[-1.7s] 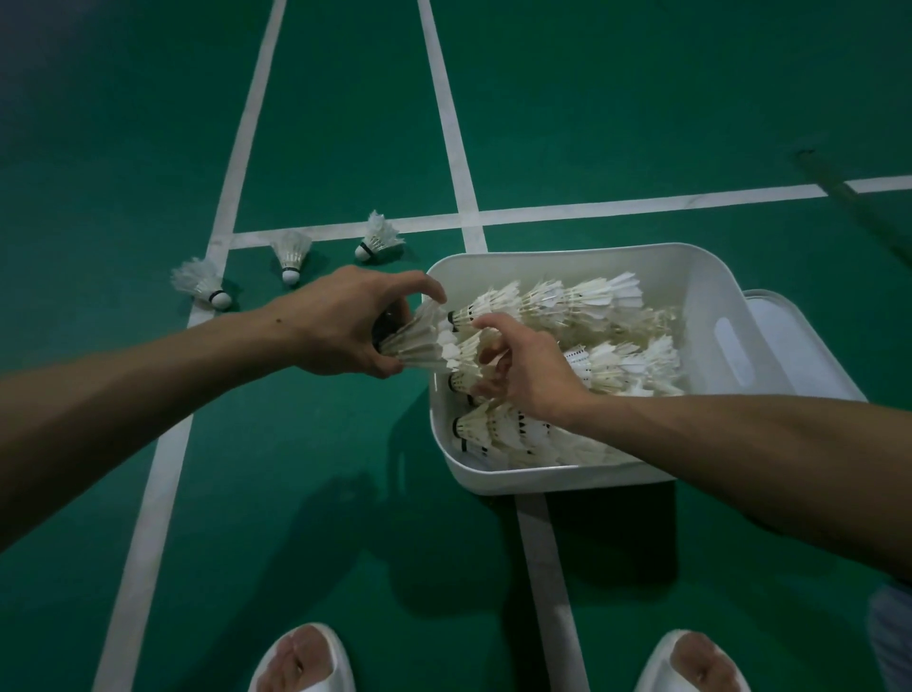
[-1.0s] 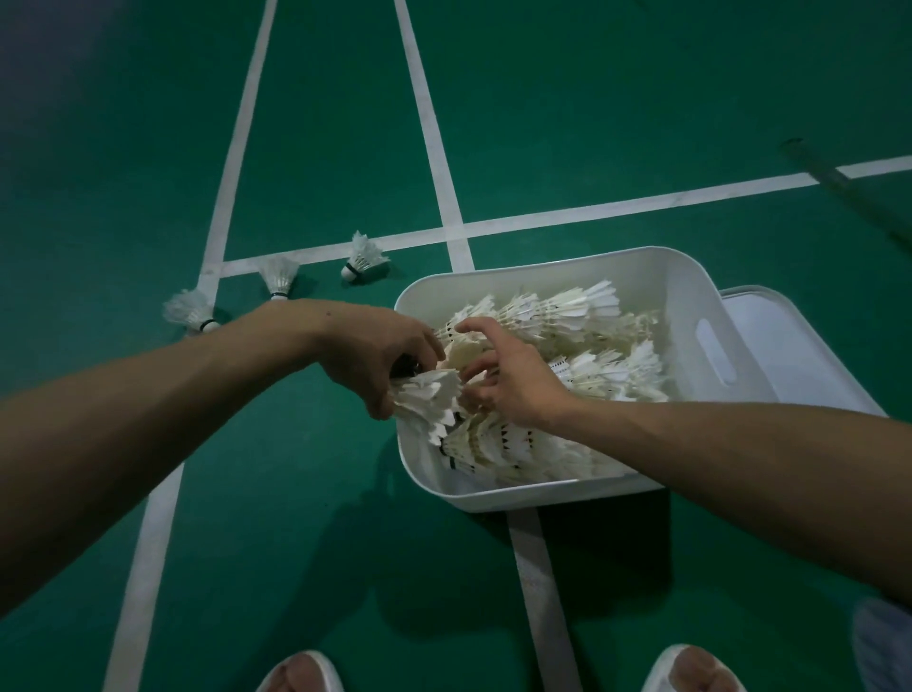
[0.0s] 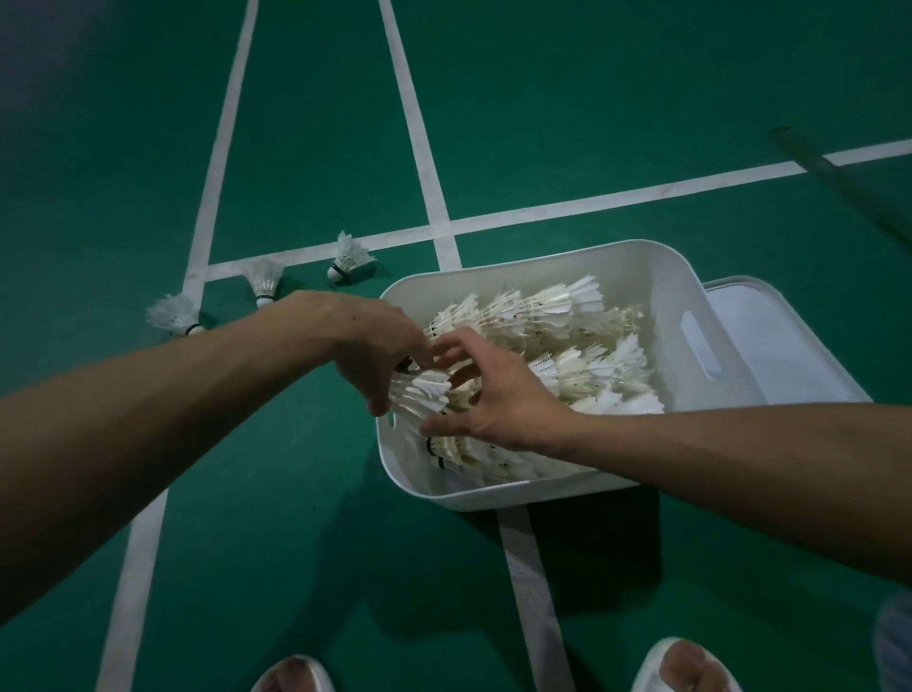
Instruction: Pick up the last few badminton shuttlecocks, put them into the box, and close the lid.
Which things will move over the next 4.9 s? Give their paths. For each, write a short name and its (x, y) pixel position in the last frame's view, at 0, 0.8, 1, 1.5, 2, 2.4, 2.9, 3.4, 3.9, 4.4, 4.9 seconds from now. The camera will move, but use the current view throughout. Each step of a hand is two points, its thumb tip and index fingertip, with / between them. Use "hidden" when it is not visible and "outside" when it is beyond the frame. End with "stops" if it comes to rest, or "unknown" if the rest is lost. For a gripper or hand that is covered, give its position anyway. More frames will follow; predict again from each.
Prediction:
black-feathered shuttlecock: hidden (401, 364) (403, 362) (414, 350) (441, 364) (443, 352) (486, 366) (486, 357) (482, 358) (480, 354) (474, 363)
white shuttlecock: (422, 392) (467, 361) (458, 361) (448, 365) hidden hidden hidden hidden hidden hidden hidden
left hand: (381, 414)/(429, 378) (384, 397)/(434, 368) (382, 394)/(434, 368) (396, 367)/(453, 352) (427, 400)/(461, 347) (441, 390)/(462, 329) (431, 400)/(458, 330) (434, 381)/(458, 333) (457, 367)/(460, 338) (448, 368)/(454, 331) (448, 381)/(446, 336)
right hand: (416, 429)/(428, 351) (475, 384)/(477, 328) (466, 386)/(472, 322) (455, 392)/(452, 327) (474, 395)/(455, 325) (454, 407)/(455, 316) (500, 394)/(498, 340) (486, 387)/(485, 333) (466, 391)/(470, 328) (467, 394)/(466, 307) (467, 403)/(466, 333)

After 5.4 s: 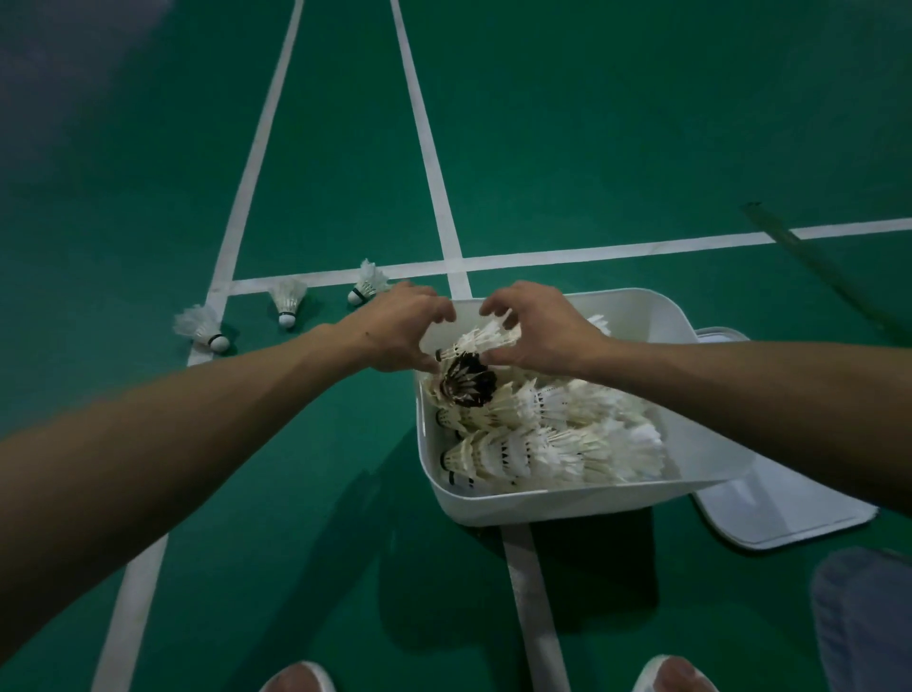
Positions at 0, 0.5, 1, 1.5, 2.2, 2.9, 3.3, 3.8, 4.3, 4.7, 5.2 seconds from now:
white shuttlecock: (202, 330) (202, 330) (202, 330) (202, 330) (234, 328) (244, 345) (252, 346) (279, 312) (352, 241) (420, 335) (430, 372)
white shuttlecock: (288, 301) (288, 301) (288, 301) (257, 314) (252, 342) (225, 362) (231, 368) (271, 336) (325, 289) (389, 367) (360, 376)
white shuttlecock: (368, 282) (368, 282) (368, 282) (375, 295) (369, 299) (331, 295) (314, 298) (317, 287) (424, 233) (535, 317) (500, 379)
left hand: (447, 368)/(453, 316) (321, 312)/(316, 265) (308, 316)/(299, 273) (273, 321)/(252, 292) (258, 344)/(246, 324) (245, 353)/(228, 349) (247, 360)/(238, 334) (289, 316)/(279, 296) (364, 260)/(333, 207) (422, 370)/(428, 329) (420, 395)/(440, 362)
right hand: (477, 358)/(478, 312) (356, 287)/(359, 247) (361, 302)/(347, 260) (379, 291)/(374, 277) (362, 323)/(339, 276) (332, 311)/(319, 295) (315, 314)/(303, 296) (314, 305)/(306, 285) (408, 262)/(409, 225) (513, 332)/(513, 306) (491, 390)/(505, 363)

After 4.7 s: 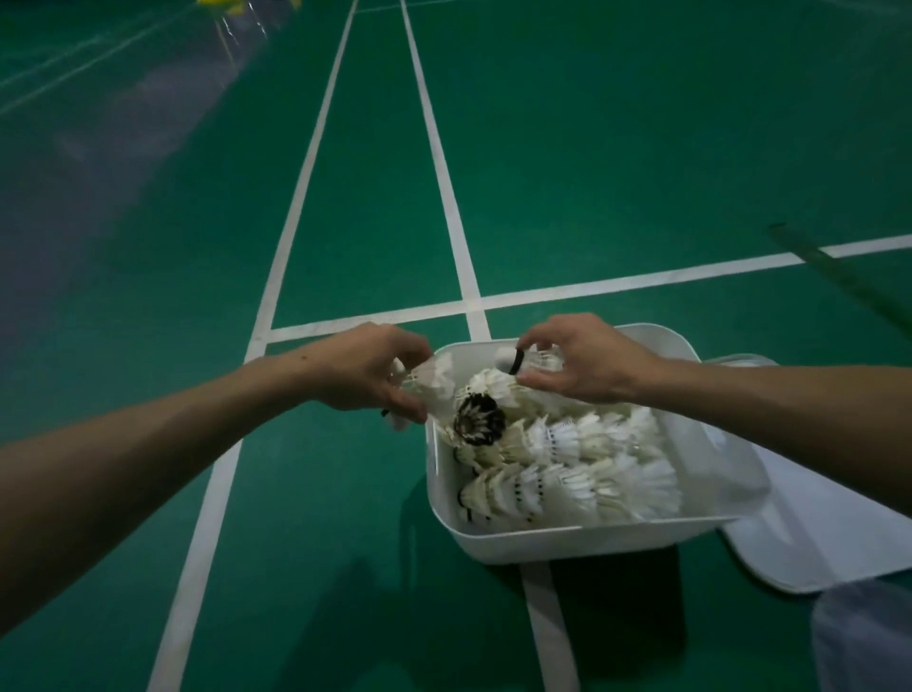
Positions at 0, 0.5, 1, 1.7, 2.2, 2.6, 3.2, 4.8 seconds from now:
white shuttlecock: (428, 381) (447, 412) (458, 431) (468, 433) (476, 435) (478, 435) (490, 437) (554, 424)
white shuttlecock: (395, 414) (374, 421) (385, 425) (393, 427) (397, 432) (396, 433) (401, 434) (404, 436)
white shuttlecock: (533, 361) (506, 419) (508, 421) (518, 411) (515, 415) (524, 420) hidden hidden
left hand: (425, 416)/(431, 377) (429, 437)/(449, 405) (440, 451)/(459, 435) (453, 454)/(467, 436) (464, 455)/(488, 431) (466, 458)/(518, 410) (479, 452)/(524, 401) (493, 435)/(514, 409)
right hand: (511, 376)/(513, 351) (497, 430)/(511, 404) (496, 431)/(504, 406) (514, 429)/(514, 393) (509, 456)/(499, 395) (524, 448)/(511, 397) (510, 469)/(516, 420) (569, 432)/(565, 406)

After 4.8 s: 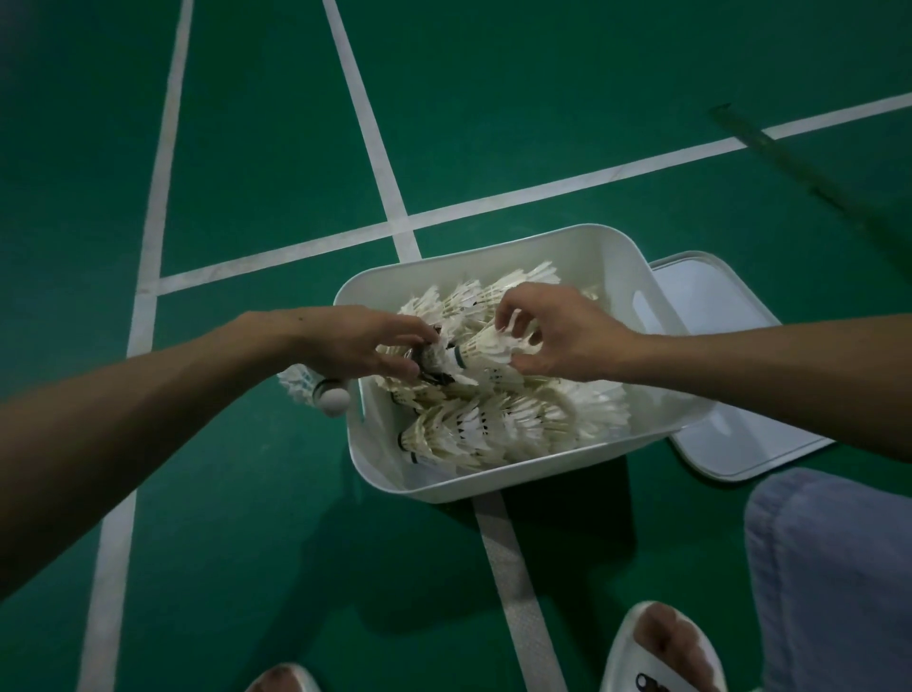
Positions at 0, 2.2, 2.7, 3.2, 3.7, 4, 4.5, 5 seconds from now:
white shuttlecock: (314, 388) (371, 409) (496, 411) (530, 410) (542, 305) (535, 336) (504, 331) (497, 331)
left hand: (420, 372)/(444, 339) (422, 353)/(445, 328) (440, 371)/(455, 322) (470, 362)/(491, 310) (466, 355)/(490, 313) (472, 356)/(488, 312) (474, 360)/(484, 323) (478, 360)/(487, 290)
right hand: (507, 357)/(499, 329) (409, 443)/(415, 400) (532, 401)/(477, 382) (536, 420)/(511, 397) (548, 310)/(561, 316) (535, 335)/(564, 361) (502, 342)/(509, 351) (507, 374)/(488, 272)

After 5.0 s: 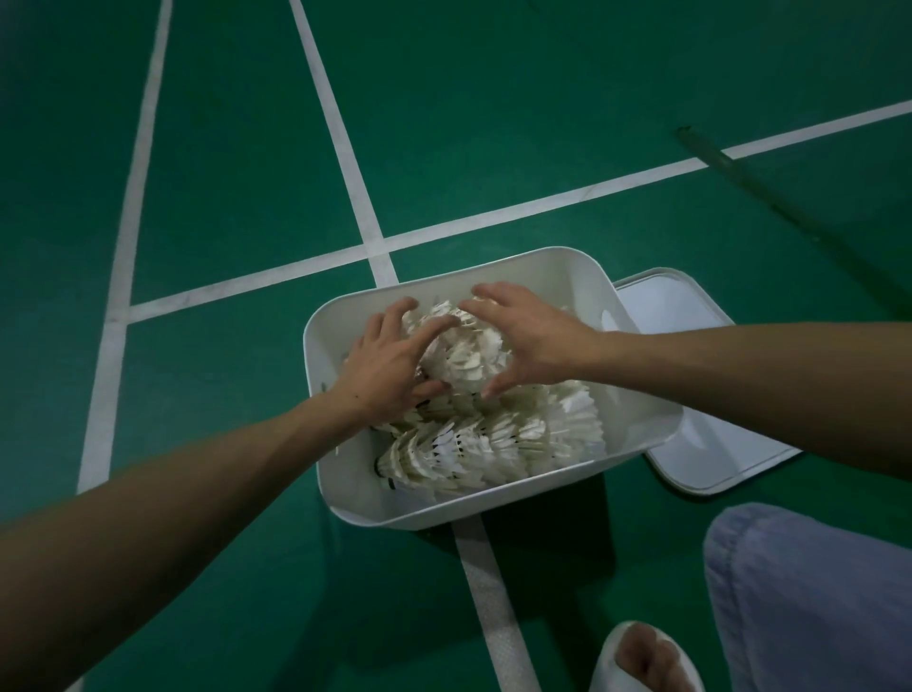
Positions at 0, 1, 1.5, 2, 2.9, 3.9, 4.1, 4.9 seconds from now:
white plastic box lid: (695, 385) (695, 385) (695, 385) (695, 385) (702, 361) outside (880, 197) (493, 344)
left hand: (450, 383)/(457, 313) (463, 399)/(451, 289) (603, 285)/(607, 197) (682, 288)/(679, 239) (678, 323)/(665, 264) (775, 185)/(691, 169) (708, 210)/(637, 174) (408, 439)/(327, 372)
right hand: (478, 397)/(457, 296) (486, 401)/(472, 292) (626, 317)/(649, 225) (765, 369)/(827, 331) (728, 400)/(806, 376) outside (900, 243)/outside (573, 406)/(618, 325)

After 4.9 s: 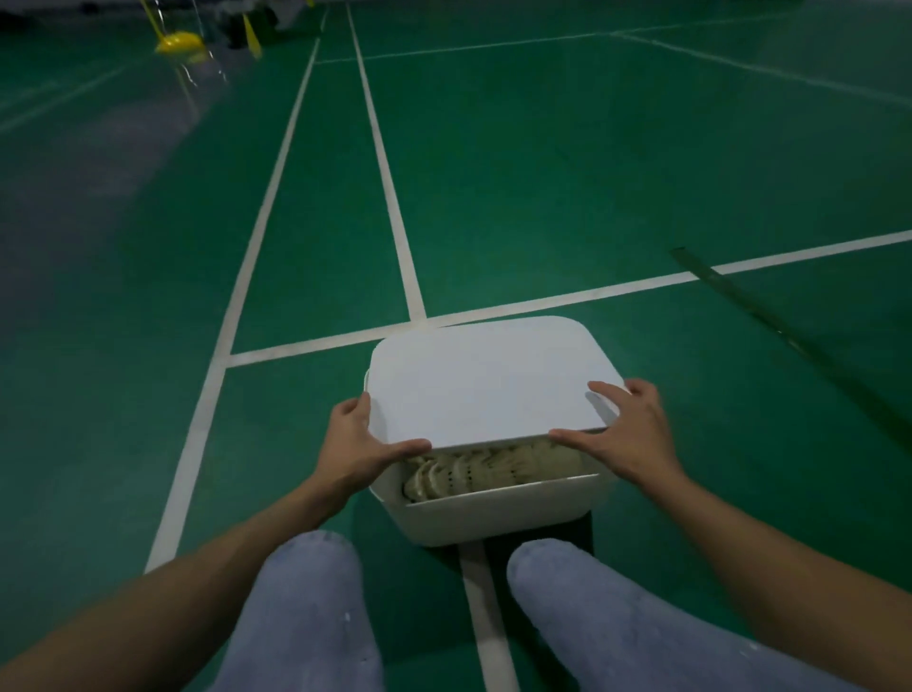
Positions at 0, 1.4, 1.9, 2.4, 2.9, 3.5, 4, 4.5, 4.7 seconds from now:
white plastic box lid: (494, 382) (492, 406) (491, 407) (485, 409) (491, 411) stops
left hand: (433, 444)/(382, 401) (398, 399)/(364, 376) (405, 420)/(375, 393) (451, 474)/(394, 406) (456, 512)/(415, 413) (453, 514)/(418, 414) (446, 471)/(402, 411) (450, 469)/(394, 412) (450, 472)/(393, 413)
right hand: (550, 434)/(590, 384) (571, 396)/(604, 360) (555, 400)/(580, 355) (569, 468)/(562, 382) (583, 485)/(585, 396) (583, 490)/(592, 408) (582, 471)/(590, 403) stops

